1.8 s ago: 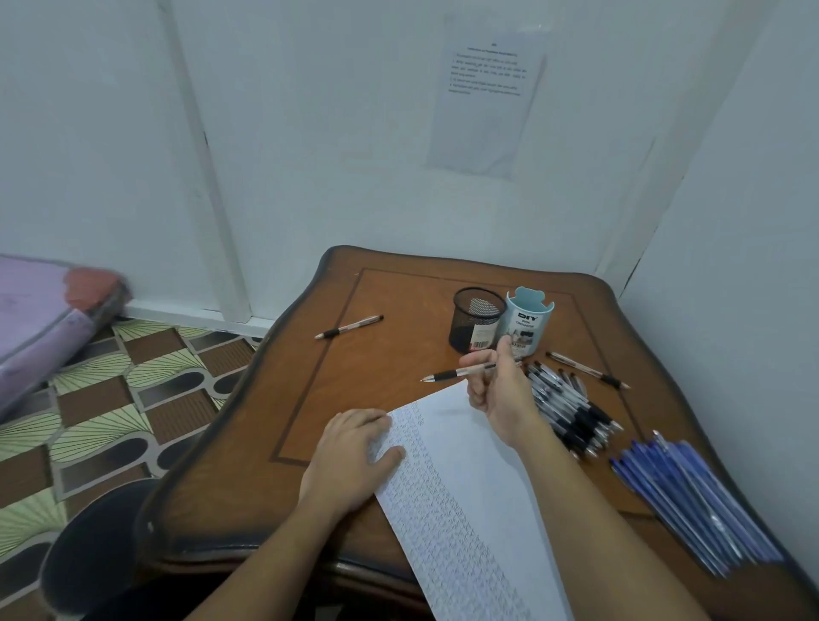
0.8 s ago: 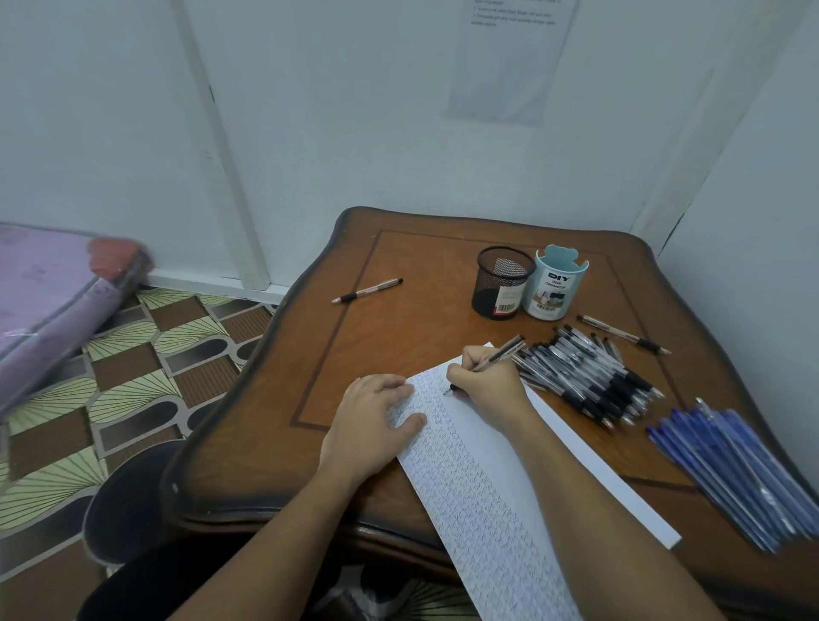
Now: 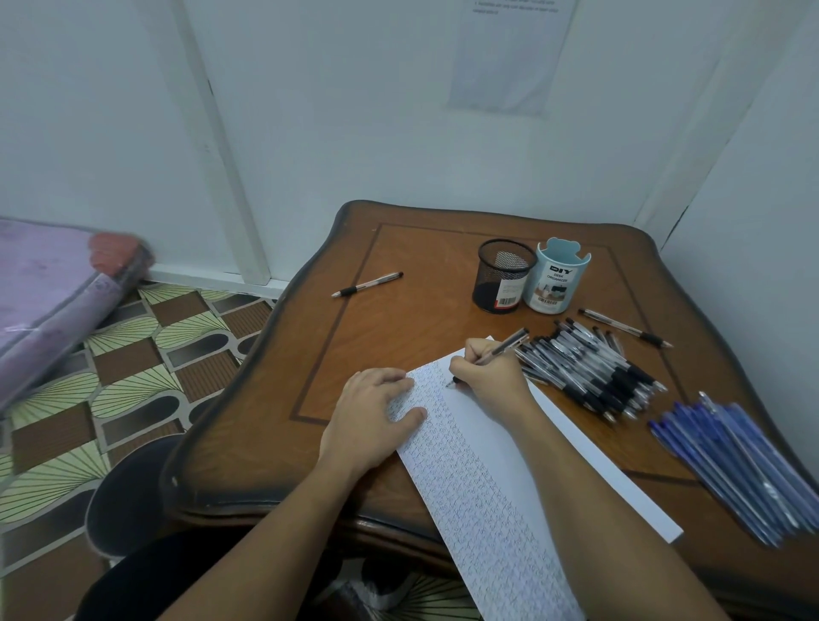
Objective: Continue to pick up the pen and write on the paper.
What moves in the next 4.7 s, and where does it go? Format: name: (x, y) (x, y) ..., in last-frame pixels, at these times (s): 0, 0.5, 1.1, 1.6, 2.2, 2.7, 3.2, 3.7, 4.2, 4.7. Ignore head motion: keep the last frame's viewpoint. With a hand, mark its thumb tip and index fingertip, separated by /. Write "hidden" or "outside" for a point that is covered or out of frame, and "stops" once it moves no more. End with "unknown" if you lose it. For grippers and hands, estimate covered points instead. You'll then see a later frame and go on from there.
clear pen with black grip: (488, 357) (487, 358) (488, 358) (488, 358) (506, 351) (499, 347) (511, 330) hidden hidden hidden
right hand: (456, 365)/(478, 372) (453, 365)/(476, 374) (453, 368)/(477, 373) (454, 367)/(479, 372) (469, 348)/(481, 361) (500, 316)/(483, 338) (505, 328)/(492, 315) (582, 356)/(568, 348) (529, 337)/(522, 326) (404, 294)/(399, 279)

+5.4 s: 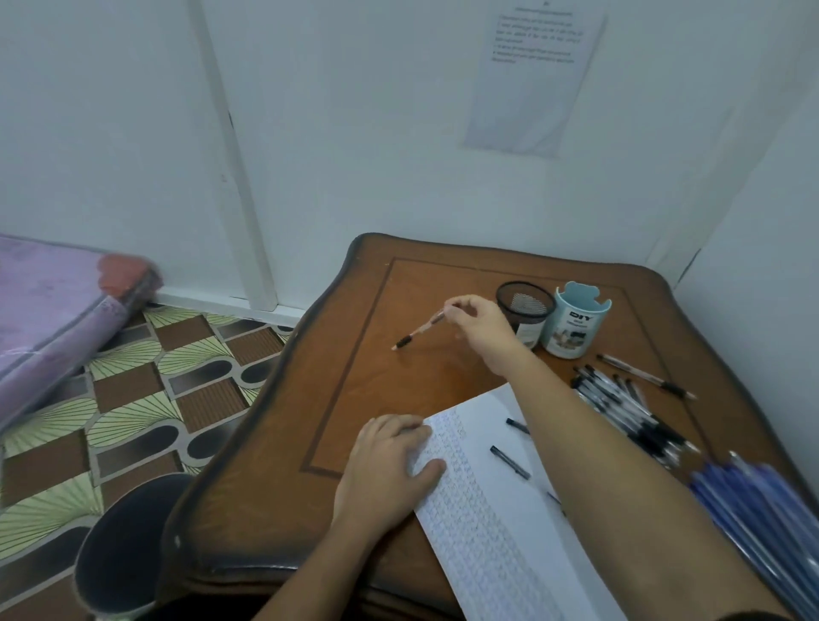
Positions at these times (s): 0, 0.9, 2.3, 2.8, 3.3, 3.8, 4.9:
clear pen with black grip: (422, 328) (524, 438) (518, 421) (513, 421) (517, 420) stops
right hand: (447, 306)/(444, 308) (572, 393)/(514, 423) (482, 419)/(508, 434) (479, 420)/(505, 433) (483, 417)/(510, 433) (483, 418)/(509, 436) (488, 420)/(518, 432)

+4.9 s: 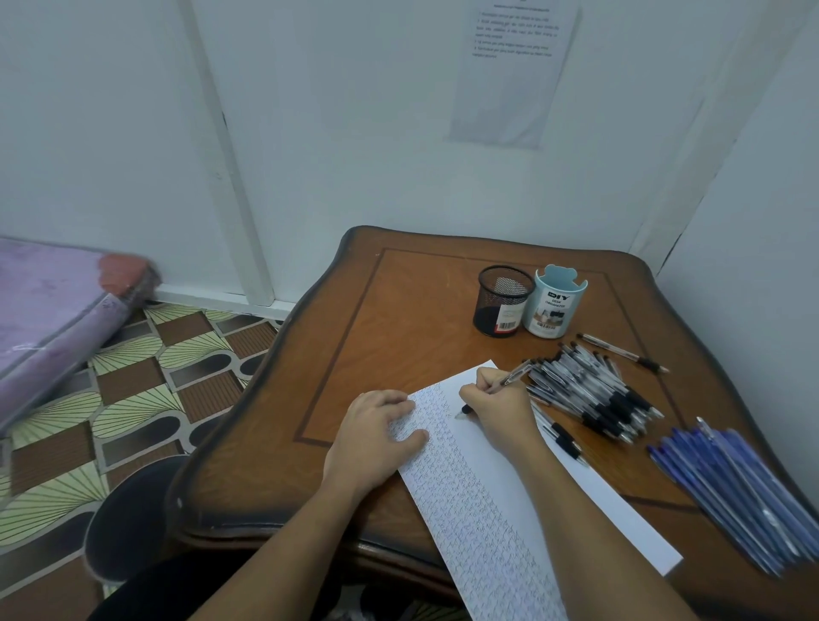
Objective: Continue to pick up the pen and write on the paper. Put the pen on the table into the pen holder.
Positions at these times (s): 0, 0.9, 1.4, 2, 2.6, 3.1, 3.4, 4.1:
clear pen with black grip: (494, 389) (501, 377) (516, 390) (530, 378) (532, 342) (552, 324) (567, 276) (469, 364)
white sheet of paper with handwriting: (513, 499) (513, 499) (510, 494) (484, 477) stops
black mesh pen holder: (503, 301) (503, 301) (503, 301) (503, 301) (503, 301) (502, 299) (484, 301) (471, 387)
left hand: (425, 423)/(413, 391) (428, 427)/(417, 397) (430, 416)/(425, 390) (436, 388)/(446, 368) (504, 314)/(467, 278) (522, 294)/(485, 264) (501, 300)/(467, 261) (489, 395)/(467, 338)
right hand: (468, 392)/(494, 401) (497, 334)/(476, 341) (513, 374)/(500, 368) (526, 365)/(516, 349) (529, 332)/(520, 312) (546, 315)/(557, 276) (564, 273)/(590, 225) (523, 357)/(525, 321)

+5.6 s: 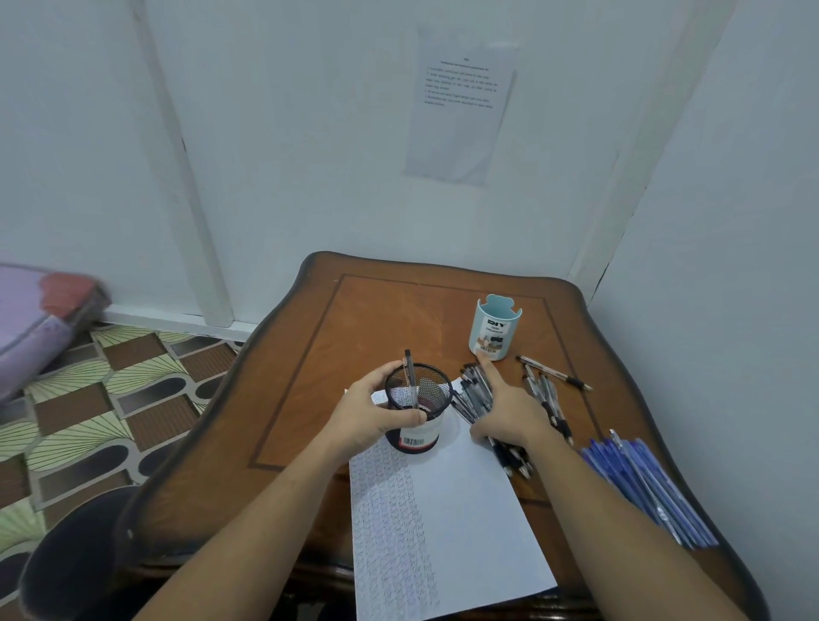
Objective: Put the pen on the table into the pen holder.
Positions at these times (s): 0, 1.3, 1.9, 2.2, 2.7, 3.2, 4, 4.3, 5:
black mesh pen holder: (416, 408) (413, 414) (411, 416) (412, 416) (415, 415) (419, 414) (431, 410) (431, 408) (444, 399)
large bunch of black pens: (493, 416) (432, 329) (415, 362) (417, 367) (441, 359) stops
small bunch of black pens: (548, 401) (548, 401) (548, 401) (548, 401) (548, 401) (505, 415) (505, 404) (520, 398) (544, 347)
left hand: (427, 421)/(412, 365) (422, 419)/(409, 363) (418, 419)/(414, 372) (419, 418)/(415, 371) (422, 417)/(412, 367) (425, 416)/(415, 367) (435, 411)/(428, 366) (435, 412)/(429, 364) (439, 406)/(441, 358)
right hand: (482, 438)/(482, 347) (409, 347)/(471, 277) (386, 375)/(419, 339) (390, 391)/(408, 368) (487, 379)/(516, 351) (466, 430)/(497, 366) (491, 430)/(495, 412) (492, 411)/(498, 394) (540, 359)/(536, 353)

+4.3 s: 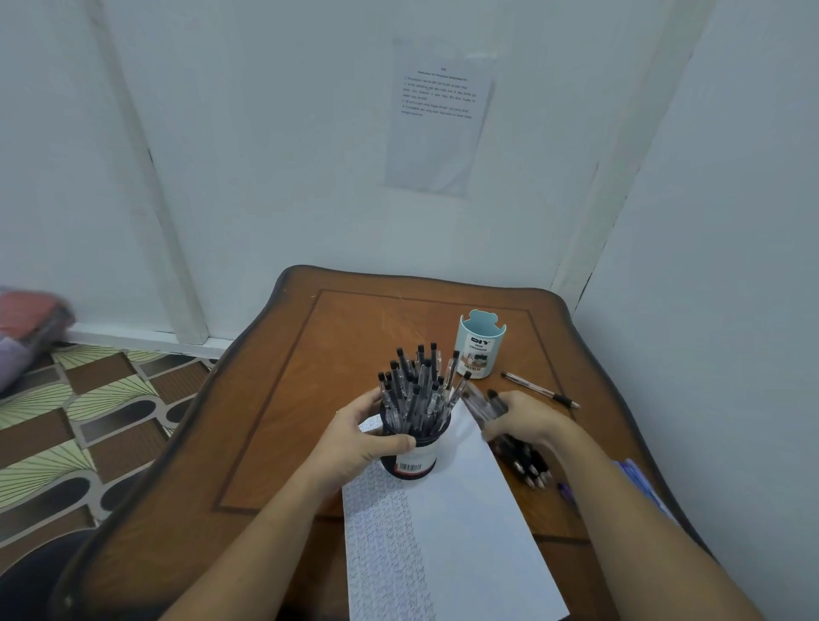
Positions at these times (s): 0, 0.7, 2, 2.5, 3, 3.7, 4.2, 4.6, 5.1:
black mesh pen holder: (412, 440) (426, 427) (427, 438) stops
small bunch of black pens: (505, 434) (530, 370) (492, 350) (459, 386) (455, 393) (452, 387) (453, 383) hidden hidden
left hand: (416, 445)/(409, 391) (420, 436)/(422, 382) (436, 440)/(416, 385) (433, 443)/(416, 386) (433, 443)/(419, 387) (446, 446)/(417, 383) (441, 438)/(415, 386) stops
right hand: (478, 436)/(483, 417) (526, 377)/(522, 371) (451, 340)/(458, 327) (429, 381)/(440, 355) (414, 400)/(439, 366) (408, 418)/(450, 339) (432, 407)/(446, 315) (387, 396)/(432, 339) (385, 394)/(431, 325)

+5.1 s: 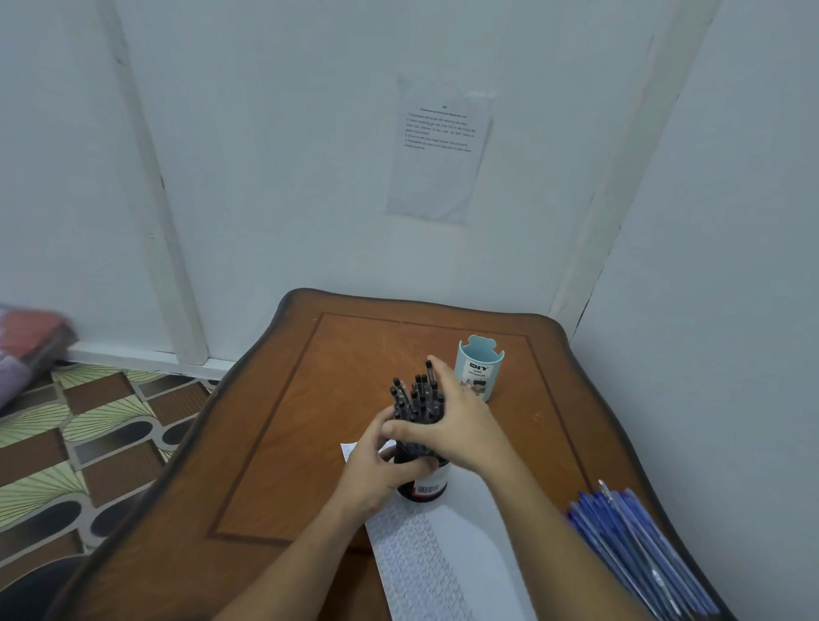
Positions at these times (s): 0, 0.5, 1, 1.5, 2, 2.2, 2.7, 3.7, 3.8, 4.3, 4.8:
right hand: (384, 421)/(430, 351) (406, 392)/(427, 336) (417, 426)/(405, 351) (397, 437)/(416, 384) (394, 419)/(391, 359) (399, 409)/(419, 376) (407, 403)/(401, 355) (405, 422)/(396, 379) (409, 404)/(415, 355) (444, 383)/(423, 379) (435, 378)/(434, 384)

